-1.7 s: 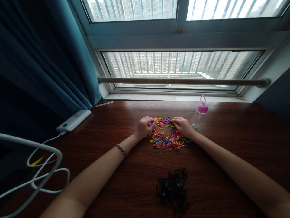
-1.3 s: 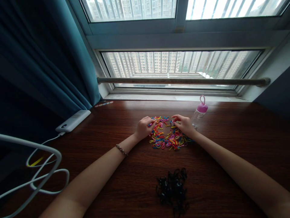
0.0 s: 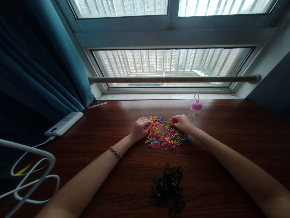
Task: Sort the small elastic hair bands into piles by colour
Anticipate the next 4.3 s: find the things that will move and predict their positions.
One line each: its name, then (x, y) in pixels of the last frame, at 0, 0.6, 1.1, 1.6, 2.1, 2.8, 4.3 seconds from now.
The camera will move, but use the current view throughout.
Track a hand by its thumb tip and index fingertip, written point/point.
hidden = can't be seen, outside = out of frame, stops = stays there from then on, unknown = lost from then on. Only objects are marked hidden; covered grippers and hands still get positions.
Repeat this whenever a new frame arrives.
small black elastic hair band: hidden hidden hidden (163, 128) (175, 171) hidden hidden
left hand: (152, 125)/(153, 125) (154, 129)/(158, 126) (162, 138)/(168, 130) (161, 131)/(162, 129) (174, 172)/(175, 174) (156, 161)/(153, 162) (177, 162)/(175, 139)
right hand: (174, 123)/(171, 123) (174, 119)/(169, 117) (169, 128)/(164, 125) (164, 130)/(161, 122) (168, 128)/(165, 126) (175, 126)/(171, 126) (170, 125)/(166, 127)

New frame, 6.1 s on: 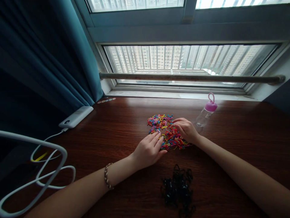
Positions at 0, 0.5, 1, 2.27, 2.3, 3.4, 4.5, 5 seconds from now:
left hand: (165, 153)/(164, 140) (169, 161)/(169, 143) (161, 143)/(156, 131) (153, 130)/(157, 129) (154, 130)/(158, 130) (155, 131)/(159, 125) (153, 132)/(158, 130) (154, 130)/(159, 127)
right hand: (175, 125)/(171, 130) (174, 129)/(171, 132) (176, 124)/(172, 128) (169, 133)/(162, 128) (169, 133)/(162, 129) (178, 118)/(171, 122) (173, 117)/(166, 116) (179, 113)/(170, 118)

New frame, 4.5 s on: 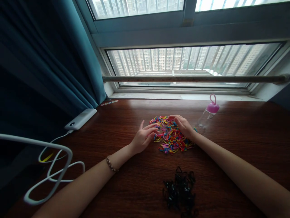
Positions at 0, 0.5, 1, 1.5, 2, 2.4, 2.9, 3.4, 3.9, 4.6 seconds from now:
left hand: (155, 133)/(160, 132) (156, 132)/(161, 129) (149, 127)/(154, 123) (158, 136)/(162, 128) (154, 129)/(156, 125) (148, 125)/(151, 125) (148, 125)/(152, 126) (149, 125)/(152, 127) (147, 124)/(149, 123) (149, 124)/(152, 120)
right hand: (175, 119)/(168, 118) (180, 115)/(171, 119) (170, 126)/(163, 126) (173, 120)/(167, 119) (177, 116)/(171, 120) (176, 117)/(169, 121) (179, 114)/(172, 117) (179, 115)/(173, 122) (178, 116)/(173, 121) (172, 122)/(167, 123)

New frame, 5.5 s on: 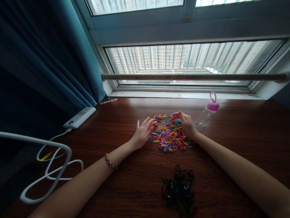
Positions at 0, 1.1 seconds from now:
right hand: (180, 112)/(171, 115) (172, 117)/(169, 122)

